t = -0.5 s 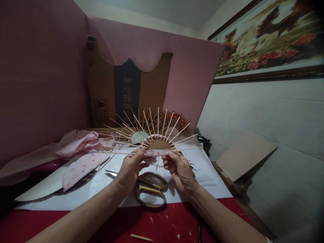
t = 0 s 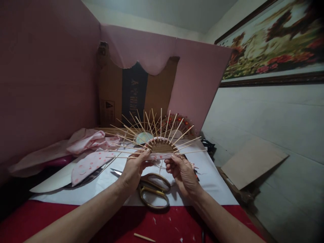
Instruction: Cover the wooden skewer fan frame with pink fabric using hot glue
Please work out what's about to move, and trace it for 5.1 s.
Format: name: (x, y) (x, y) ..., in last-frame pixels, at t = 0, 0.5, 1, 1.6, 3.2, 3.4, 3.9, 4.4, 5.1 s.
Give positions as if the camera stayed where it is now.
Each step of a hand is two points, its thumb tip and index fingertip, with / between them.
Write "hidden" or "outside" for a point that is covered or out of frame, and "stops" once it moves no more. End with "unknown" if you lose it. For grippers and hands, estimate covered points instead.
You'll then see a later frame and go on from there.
wooden skewer fan frame with pink fabric trim: (160, 147) (162, 149) (163, 150) (163, 150) (166, 148) (168, 148) (173, 144) (169, 147) (171, 146)
left hand: (152, 150)/(154, 152) (154, 153)/(155, 155) (156, 154)/(156, 155) (156, 154)/(155, 155) (149, 149)/(161, 155) (145, 147)/(162, 151) (152, 151)/(149, 161) (162, 159)/(161, 160) (175, 204)/(175, 207)

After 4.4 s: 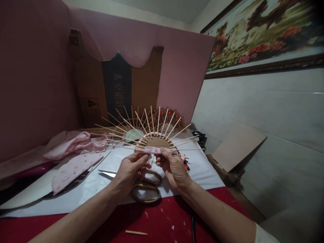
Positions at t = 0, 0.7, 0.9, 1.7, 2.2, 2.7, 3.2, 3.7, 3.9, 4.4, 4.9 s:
wooden skewer fan frame with pink fabric trim: (156, 142) (158, 141) (162, 140) (171, 134) (170, 134) (163, 137) (151, 145) (145, 146) (145, 146) (133, 139) (131, 138)
left hand: (150, 155)/(150, 156) (164, 198)/(164, 201) (161, 205)/(161, 207) (142, 150)/(139, 155) (143, 158)/(142, 159) (148, 162)/(147, 162) (151, 157)/(155, 159) (148, 155)/(152, 163) (147, 154)/(151, 162) (137, 146)/(141, 153) (136, 144)/(137, 151)
right hand: (162, 149)/(161, 152) (164, 147)/(163, 151) (166, 145)/(166, 148) (174, 140)/(174, 141) (173, 141)/(173, 142) (167, 146)/(167, 147) (159, 153)/(156, 155) (155, 157)/(153, 162) (155, 157)/(153, 159) (154, 155)/(152, 158) (181, 164)/(186, 162)

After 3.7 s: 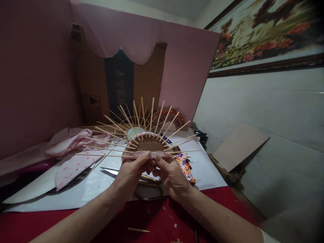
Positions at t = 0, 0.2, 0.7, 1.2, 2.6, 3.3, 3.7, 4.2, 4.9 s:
wooden skewer fan frame with pink fabric trim: (148, 144) (147, 144) (135, 136) (133, 135) stops
colorful patterned hot glue gun: (185, 166) (185, 166) (185, 166) (183, 161) (171, 128) (168, 128) (169, 125) (168, 120) (168, 123)
left hand: (150, 152)/(154, 161) (149, 152)/(154, 160) (139, 143)/(143, 151) (138, 142)/(140, 149) (138, 142)/(142, 151) (138, 142)/(142, 155) stops
right hand: (158, 155)/(156, 160) (158, 155)/(155, 157) (157, 153)/(154, 155) (183, 162)/(188, 161) (164, 142)/(173, 157) (164, 142)/(172, 157) (166, 140)/(173, 154) (164, 136)/(173, 148) (166, 139)/(176, 151)

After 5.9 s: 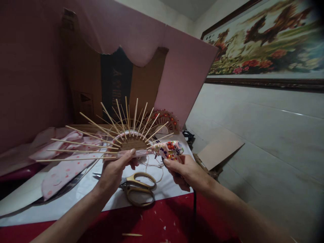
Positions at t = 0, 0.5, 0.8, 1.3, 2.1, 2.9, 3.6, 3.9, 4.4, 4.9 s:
colorful patterned hot glue gun: (170, 150) (170, 153) (170, 152) (169, 152) (169, 152) (169, 148) (167, 142) (165, 140) (169, 145) (168, 144)
left hand: (135, 151)/(136, 163) (134, 150)/(136, 161) (134, 150)/(137, 158) (134, 150)/(136, 158) (134, 150)/(135, 158) (134, 151)/(137, 162) (137, 153)/(138, 167) (138, 153)/(138, 170) (137, 153)/(139, 167) (136, 153)/(138, 167)
right hand: (164, 159)/(177, 170) (165, 162)/(179, 172) (164, 162)/(177, 173) (163, 163)/(176, 173) (164, 161)/(176, 171) (164, 158)/(175, 168) (160, 150)/(172, 160) (158, 148)/(171, 160) (164, 154)/(175, 165) (162, 153)/(173, 164)

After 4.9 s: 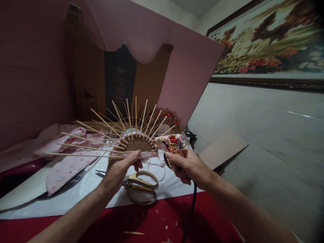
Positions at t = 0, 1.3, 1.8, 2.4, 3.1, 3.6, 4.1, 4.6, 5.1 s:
colorful patterned hot glue gun: (172, 143) (174, 150) (170, 152) (168, 152) (167, 154) stops
left hand: (139, 152)/(141, 165) (138, 149)/(141, 157) stops
right hand: (165, 152)/(177, 164) (167, 158)/(178, 170) (164, 162)/(175, 174) (161, 161)/(171, 174) (161, 164)/(172, 179) (158, 165)/(168, 181) (161, 164)/(170, 176) stops

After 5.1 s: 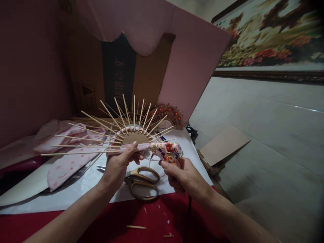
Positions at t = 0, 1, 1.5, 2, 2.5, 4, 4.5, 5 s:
wooden skewer fan frame with pink fabric trim: (133, 137) (132, 137) (133, 136) (133, 137) (133, 137) (133, 137) (132, 137) (126, 134)
colorful patterned hot glue gun: (168, 151) (170, 151) (174, 148) (172, 150) (168, 151) (174, 147) (173, 148) (185, 143)
left hand: (138, 145)/(142, 151) (138, 144)/(142, 152) (138, 144)/(141, 152) (138, 144)/(141, 151) (138, 144)/(141, 151) (137, 144)/(141, 149) (137, 143)/(140, 150) (132, 141)/(134, 144)
right hand: (161, 161)/(171, 173) (164, 160)/(171, 172) (167, 157)/(177, 170) (165, 158)/(174, 171) (161, 160)/(169, 174) (167, 156)/(171, 167) (168, 156)/(171, 166) (178, 152)/(181, 154)

